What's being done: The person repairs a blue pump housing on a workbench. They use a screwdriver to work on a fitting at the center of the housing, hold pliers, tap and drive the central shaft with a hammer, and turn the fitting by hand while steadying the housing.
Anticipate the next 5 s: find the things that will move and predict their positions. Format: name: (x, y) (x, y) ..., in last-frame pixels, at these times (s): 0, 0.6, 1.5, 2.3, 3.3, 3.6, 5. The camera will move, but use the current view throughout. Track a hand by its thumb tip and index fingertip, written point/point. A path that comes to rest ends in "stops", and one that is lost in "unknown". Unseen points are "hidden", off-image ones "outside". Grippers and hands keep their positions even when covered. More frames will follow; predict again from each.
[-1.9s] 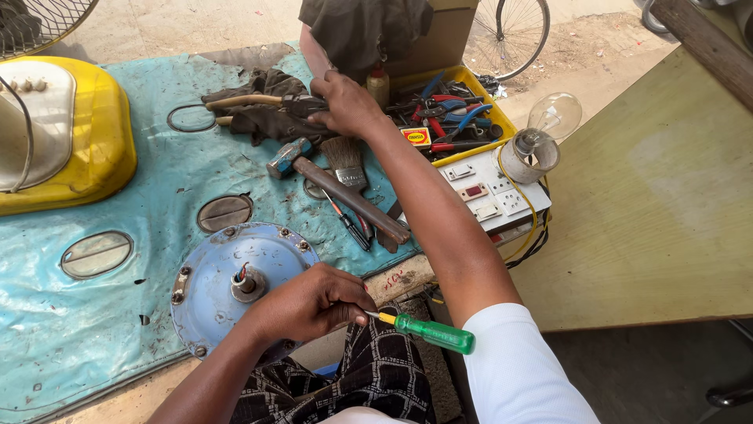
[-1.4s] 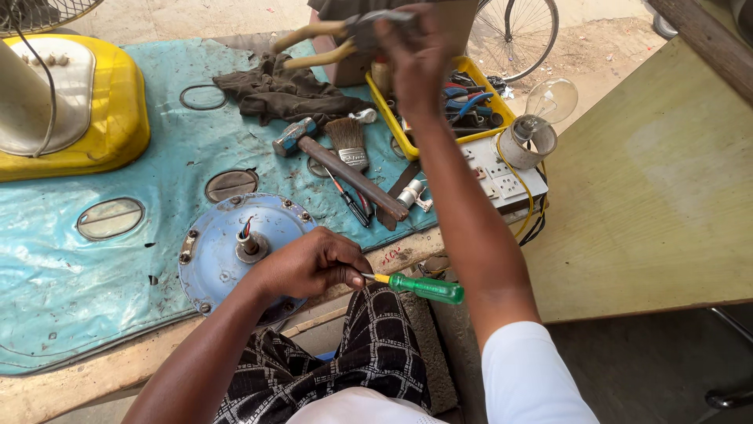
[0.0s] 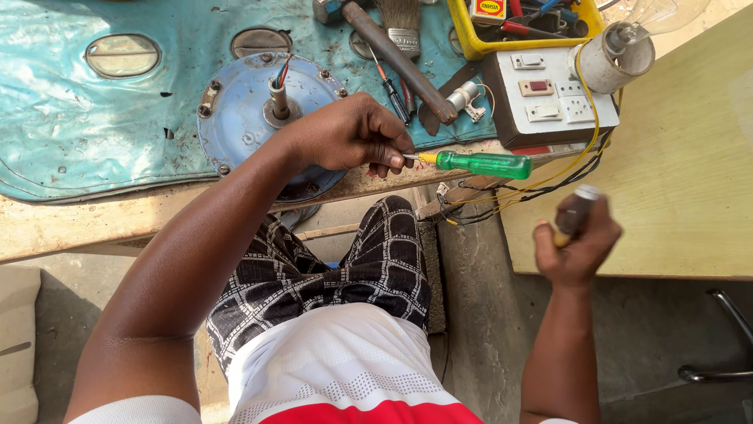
green-handled screwdriver: (453, 160) (443, 137) (441, 159) (425, 106) (435, 154) (421, 153) (420, 144)
yellow-handled pliers: (571, 219) (626, 232) (567, 223) (619, 260) (570, 239) (534, 198) (534, 235)
left hand: (402, 166)/(414, 160) (395, 149)/(402, 149) (393, 159)/(402, 157) (380, 123)/(393, 120) (389, 153)/(397, 154) (384, 149)/(392, 144) (380, 141)/(391, 139)
right hand: (545, 223)/(562, 215) (558, 220)/(594, 209) (532, 217)/(556, 206) (544, 231)/(581, 224) (544, 217)/(572, 210) (508, 191)/(531, 175) (518, 222)/(540, 214)

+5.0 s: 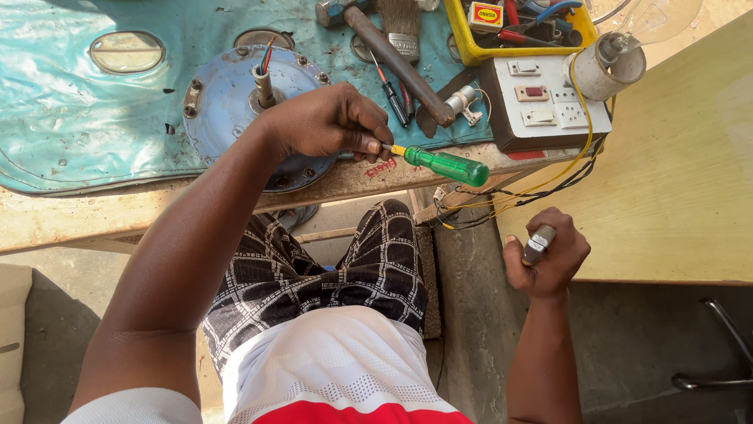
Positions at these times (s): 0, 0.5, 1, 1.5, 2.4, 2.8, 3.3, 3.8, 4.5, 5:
green-handled screwdriver: (420, 157) (419, 143) (377, 108) (312, 215) (359, 158) (353, 128) (352, 128) (382, 167) (397, 182) (350, 128)
yellow-handled pliers: (535, 249) (614, 267) (510, 275) (491, 273) (508, 287) (495, 288) (491, 290) (484, 285) (508, 286) (544, 297)
left hand: (381, 154)/(391, 152) (377, 142)/(386, 144) (354, 145)/(332, 120) (276, 203)/(293, 166) (346, 168)/(358, 156) (333, 147)/(355, 122) (326, 149)/(357, 118) (342, 169)/(374, 147) (351, 170)/(386, 149) (327, 143)/(352, 114)
right hand: (519, 235)/(541, 227) (542, 233)/(578, 226) (482, 259)/(501, 255) (466, 263)/(484, 255) (468, 280)/(489, 269) (458, 282)/(477, 271) (456, 282)/(474, 273) (461, 276)/(478, 271) (473, 242)/(498, 238) (485, 266)/(516, 262)

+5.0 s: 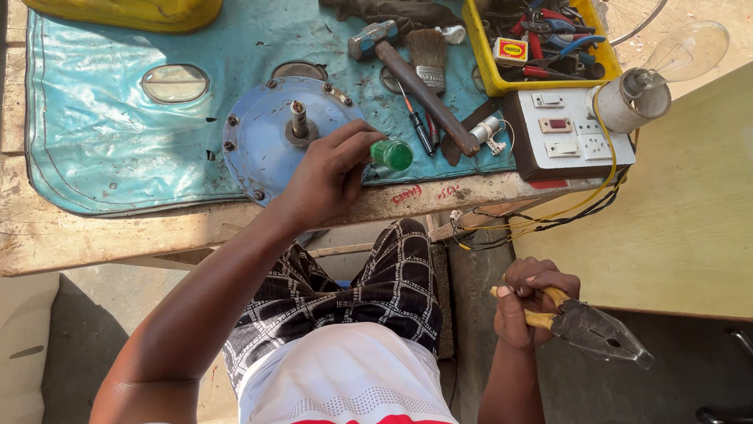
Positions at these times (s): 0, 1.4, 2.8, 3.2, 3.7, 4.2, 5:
green-handled screwdriver: (381, 152) (406, 209) (386, 189) (403, 202) (350, 212) (265, 263) (490, 179)
yellow-handled pliers: (564, 319) (591, 341) (534, 302) (651, 392) (563, 240) (402, 143) (417, 154)
left hand: (358, 165)/(385, 139) (365, 192)/(401, 175) (356, 192)/(383, 169) (361, 194)/(393, 176) (363, 202)/(382, 174) (313, 223)/(309, 205) (359, 206)/(351, 142)
right hand: (505, 286)/(536, 284) (518, 260)/(558, 268) (498, 276)/(519, 273) (541, 277)/(572, 287) (505, 253)/(526, 238) (402, 187)/(432, 156) (505, 172)/(561, 153)

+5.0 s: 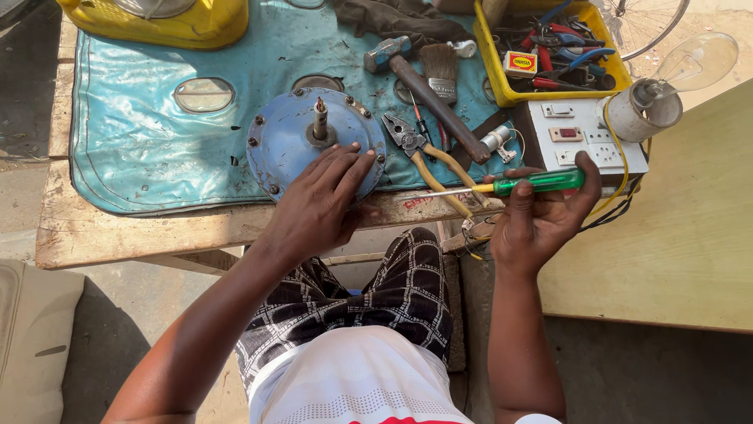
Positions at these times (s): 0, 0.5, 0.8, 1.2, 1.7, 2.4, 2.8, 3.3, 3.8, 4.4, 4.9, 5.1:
green-handled screwdriver: (506, 187) (474, 134) (467, 117) (456, 119) (452, 117) (453, 117) (455, 122) (456, 129) (457, 131) (452, 126) (454, 127) (457, 135)
yellow-handled pliers: (422, 151) (422, 151) (422, 151) (422, 151) (422, 151) (439, 164) (583, 161) (575, 130) (555, 127) (673, 118) (623, 149) (593, 152)
left hand: (378, 212)/(371, 151) (423, 147)/(431, 129) (425, 154)/(438, 153) (417, 160)/(425, 160) (420, 153)/(419, 155) (423, 155)/(417, 158) (422, 159)/(415, 161) (422, 163)/(413, 167) stops
right hand: (521, 181)/(577, 162) (495, 126)/(542, 82) (484, 106)/(528, 60) (470, 107)/(509, 56) (461, 105)/(503, 51) (458, 204)/(466, 152) (559, 221)/(547, 179) (568, 183)/(558, 159) (564, 169)/(559, 152) (617, 174)/(628, 140) (585, 198)/(590, 168) (574, 206)/(566, 178)

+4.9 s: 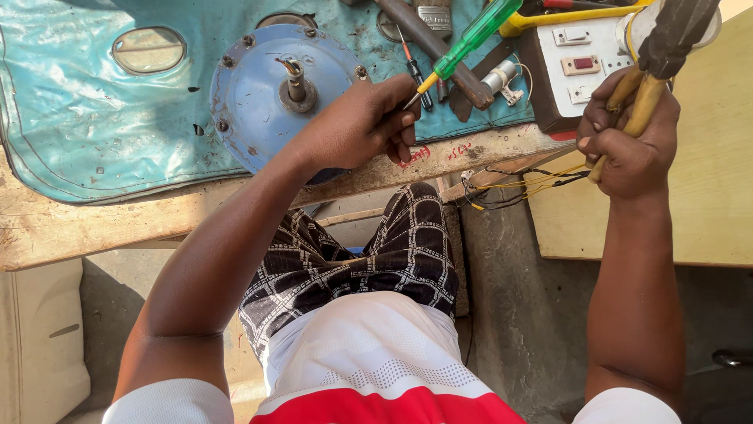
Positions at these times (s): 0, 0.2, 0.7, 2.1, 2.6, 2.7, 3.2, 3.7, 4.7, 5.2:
green-handled screwdriver: (446, 66) (450, 75) (442, 90) (501, 196) (525, 208) (522, 205) (368, 138) (353, 155) (477, 121) (481, 144)
yellow-handled pliers: (649, 75) (611, 83) (560, 70) (475, 54) stops
round blue pump housing with central shaft: (293, 101) (293, 101) (293, 101) (292, 95) (290, 98) (289, 98) (298, 98) (304, 96) (303, 87) (303, 87)
left hand: (411, 113)/(402, 120) (410, 117)/(401, 124) (406, 126)/(395, 133) (294, 55)/(291, 32) (291, 61)/(269, 63) (292, 57)/(269, 59) outside/(304, 38) (328, 60)/(284, 51) (435, 128)/(458, 122) (429, 140)/(448, 140)
right hand: (599, 138)/(605, 103) (586, 147)/(577, 116) (562, 108)/(557, 70) (559, 160)/(552, 132) (587, 176)/(579, 157) (579, 173)/(571, 152) (341, 165)/(368, 85) (321, 176)/(364, 112) (512, 130)/(578, 95) (502, 150)/(584, 119)

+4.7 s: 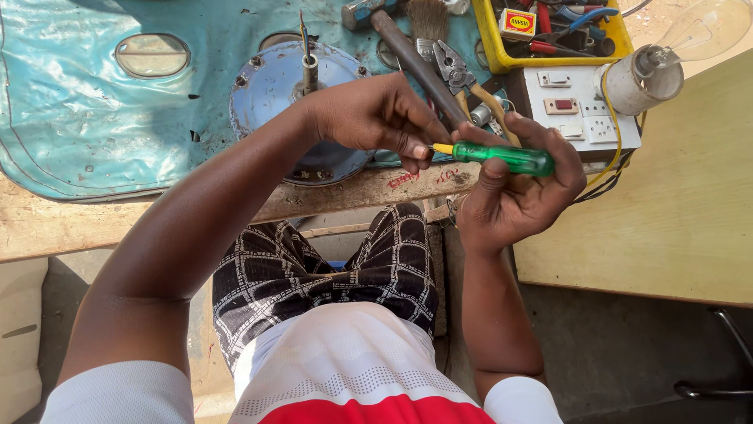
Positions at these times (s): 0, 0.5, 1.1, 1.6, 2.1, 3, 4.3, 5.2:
green-handled screwdriver: (467, 152) (469, 172) (462, 175) (453, 173) (456, 159) (468, 159) (457, 145) (450, 112)
yellow-handled pliers: (467, 90) (467, 90) (467, 90) (467, 90) (467, 90) (556, 238) (637, 292) (706, 306)
left hand: (428, 154)/(449, 150) (421, 165)/(438, 166) (421, 170)/(434, 173) (418, 171)/(425, 173) (418, 160)/(424, 163) (428, 161)/(436, 162) (421, 146)/(428, 151) (414, 125)/(423, 130)
right hand: (498, 164)/(558, 137) (488, 181)/(563, 159) (476, 183)/(555, 166) (577, 140)/(629, 121) (492, 142)/(498, 81) (531, 234)/(549, 214) (563, 259)/(604, 253) (620, 251)/(675, 254)

